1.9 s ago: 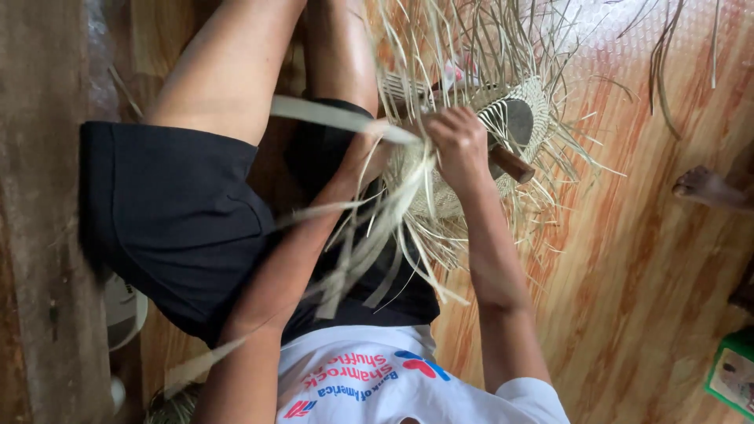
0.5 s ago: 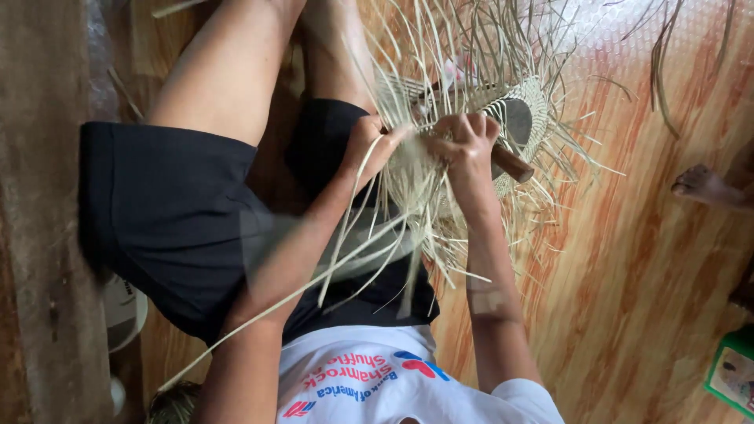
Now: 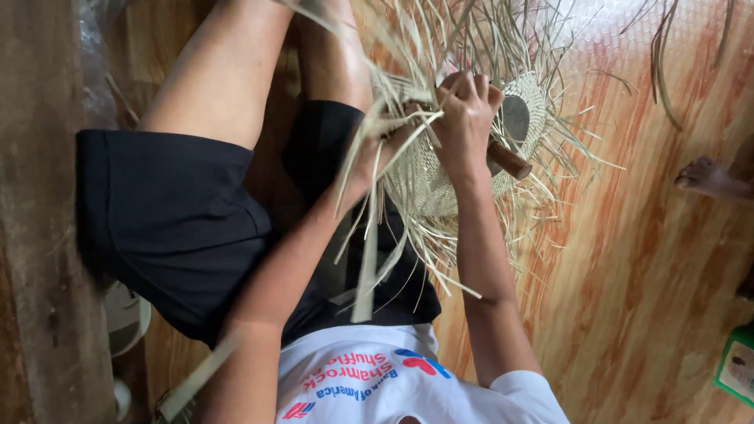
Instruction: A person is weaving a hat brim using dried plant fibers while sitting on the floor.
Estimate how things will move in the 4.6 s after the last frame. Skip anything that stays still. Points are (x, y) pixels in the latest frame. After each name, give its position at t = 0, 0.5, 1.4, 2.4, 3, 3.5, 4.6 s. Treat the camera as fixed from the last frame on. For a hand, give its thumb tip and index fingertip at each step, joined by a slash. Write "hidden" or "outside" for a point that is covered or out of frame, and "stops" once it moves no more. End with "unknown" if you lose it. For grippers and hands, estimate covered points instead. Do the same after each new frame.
partly woven straw hat: (467, 144) (467, 147) (474, 146) (479, 145) (492, 147) (493, 148) (484, 142)
left hand: (407, 140)/(405, 121) (408, 131)/(406, 132) (410, 121)/(404, 117) (406, 128)/(403, 131) (429, 130)/(419, 134) (431, 124)/(410, 128) (451, 125)/(424, 128)
right hand: (419, 107)/(428, 104) (420, 138)/(416, 137) (429, 117)/(442, 120) (446, 105)/(454, 107) (451, 109)/(463, 123) (454, 149)/(462, 159) (453, 138)/(457, 146)

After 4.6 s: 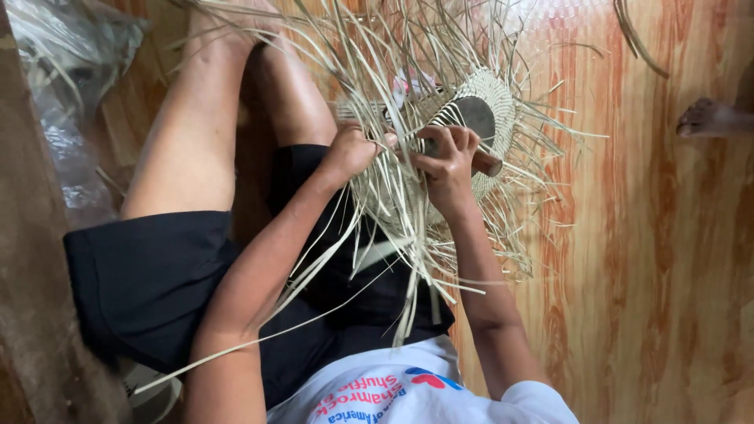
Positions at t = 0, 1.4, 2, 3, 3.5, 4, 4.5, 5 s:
partly woven straw hat: (436, 148) (441, 151) (440, 151) (441, 154) (442, 155) (440, 153) (435, 152) (445, 162)
left hand: (403, 141)/(382, 149) (392, 142)/(385, 145) (386, 144)/(377, 149) (392, 143)/(379, 151) (392, 139)/(374, 152) (368, 148)/(366, 132) (400, 140)/(378, 144) (398, 137)/(391, 136)
right hand: (401, 155)/(408, 161) (409, 132)/(418, 135) (406, 139)/(419, 134) (412, 161)/(410, 166) (426, 126)/(429, 117) (411, 114)/(418, 113) (416, 145)/(425, 156) (426, 145)/(428, 144)

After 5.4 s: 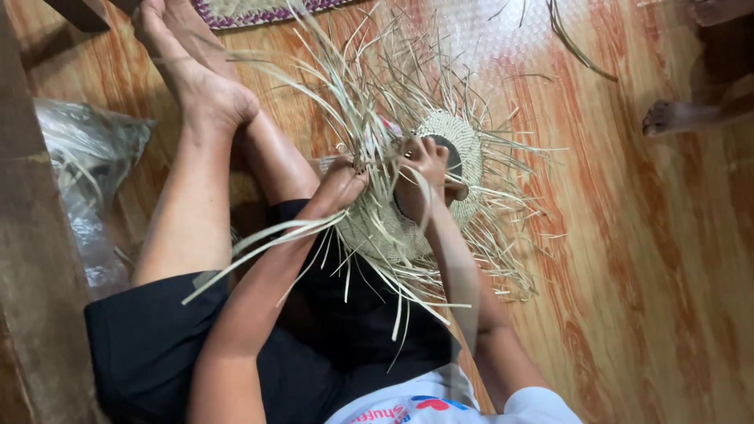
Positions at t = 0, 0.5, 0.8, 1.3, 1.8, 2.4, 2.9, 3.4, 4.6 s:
left hand: (374, 175)/(364, 178) (367, 177)/(363, 180) (380, 181)/(370, 184) (382, 180)/(370, 181) (388, 173)/(373, 177) (365, 177)/(361, 177) (374, 174)/(365, 185) (393, 176)/(377, 181) (381, 180)/(364, 192)
right hand: (389, 160)/(392, 166) (395, 184)/(399, 190) (396, 167)/(402, 172) (394, 165)/(397, 168) (387, 178)/(392, 179) (385, 136)/(386, 142) (391, 165)/(394, 166) (415, 188)/(423, 191) (700, 58)/(645, 94)

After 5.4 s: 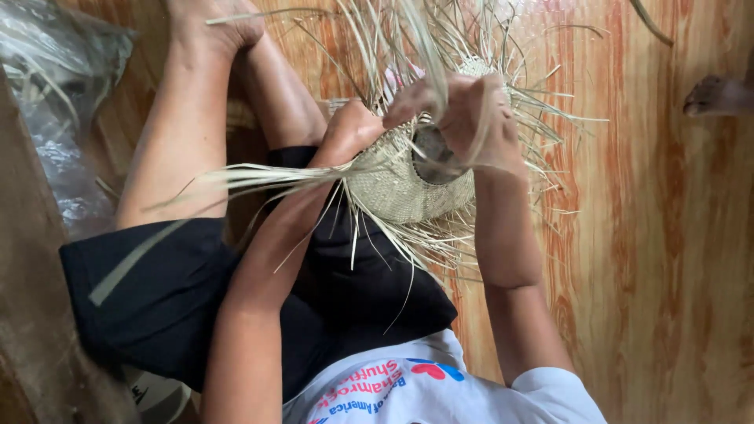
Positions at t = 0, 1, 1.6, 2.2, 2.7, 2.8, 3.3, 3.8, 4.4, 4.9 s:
partly woven straw hat: (424, 144) (425, 139) (428, 137) (441, 131) (439, 137) (440, 138) (438, 136) (446, 139) stops
dark round weight with wooden handle: (443, 141) (443, 141) (443, 141) (466, 116) (471, 134) stops
left hand: (396, 120)/(367, 135) (363, 116)/(359, 125) (371, 144)/(362, 138) (392, 162)/(384, 163) (393, 162)/(383, 155) (393, 165)/(382, 157) (389, 163)/(378, 152) (395, 164)/(380, 148) (393, 161)/(377, 142) (392, 163)/(375, 144)
right hand: (480, 87)/(402, 99) (348, 244)/(346, 225) (467, 161)/(487, 156) (453, 134)/(462, 122) (458, 145)/(466, 136) (460, 147)/(469, 138) (463, 155)/(475, 152) (390, 231)/(394, 194) (457, 259)/(450, 248) (508, 226)/(525, 204)

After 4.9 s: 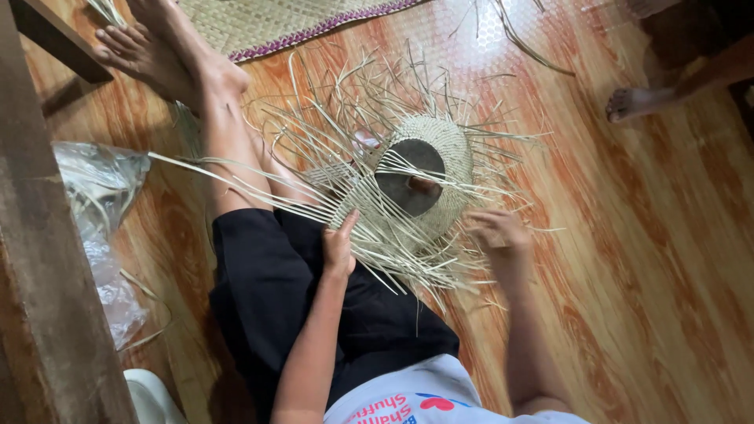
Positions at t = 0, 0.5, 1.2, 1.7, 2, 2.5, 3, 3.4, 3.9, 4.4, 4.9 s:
tied bundle of dried fibers: hidden hidden hidden hidden (175, 170) (175, 170) (175, 170) (151, 156) (117, 240) (265, 216) (286, 159)
left hand: (360, 213)/(343, 203) (337, 204)/(349, 206) (303, 172)/(303, 207) (174, 252)/(182, 244) (269, 268)/(275, 262) (315, 260)/(317, 244) (234, 210)/(214, 212) (204, 199)/(207, 203) (177, 234)/(183, 137) (273, 201)/(286, 145) (283, 172)/(300, 158)
right hand: (463, 234)/(466, 211) (341, 263)/(347, 206) (342, 263)/(360, 207) (351, 285)/(355, 251) (303, 335)/(299, 335) (350, 280)/(345, 279) (348, 272)/(342, 271) (340, 272)/(333, 270) (336, 310)/(329, 311) (386, 316)/(387, 319) (371, 255)/(373, 250)

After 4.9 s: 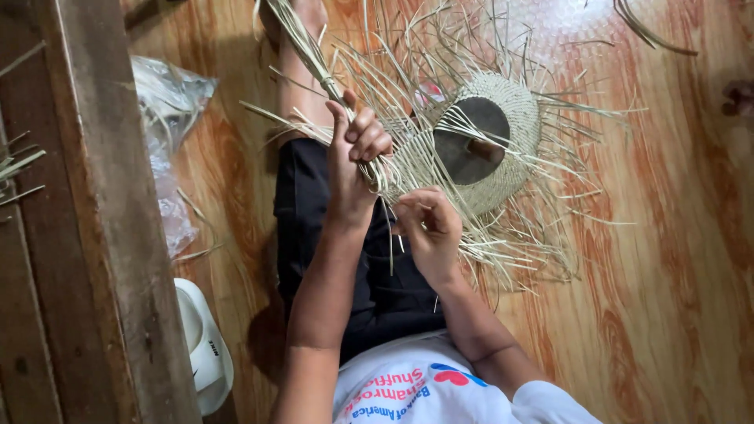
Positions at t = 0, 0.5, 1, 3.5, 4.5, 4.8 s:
tied bundle of dried fibers: (330, 85) (329, 80) (322, 78) (182, 41) stops
single dried fiber strand: hidden hidden hidden hidden (394, 244) (446, 193)
left hand: (327, 105)/(346, 92) (330, 105)/(354, 86) (336, 106)/(356, 91) (244, 144)/(215, 128) (304, 156)/(297, 139) (212, 141)/(210, 124)
right hand: (399, 204)/(402, 199) (382, 199)/(391, 194) (392, 196)/(401, 192) (560, 241)/(555, 226) (541, 255)/(541, 252) (690, 254)/(681, 260)

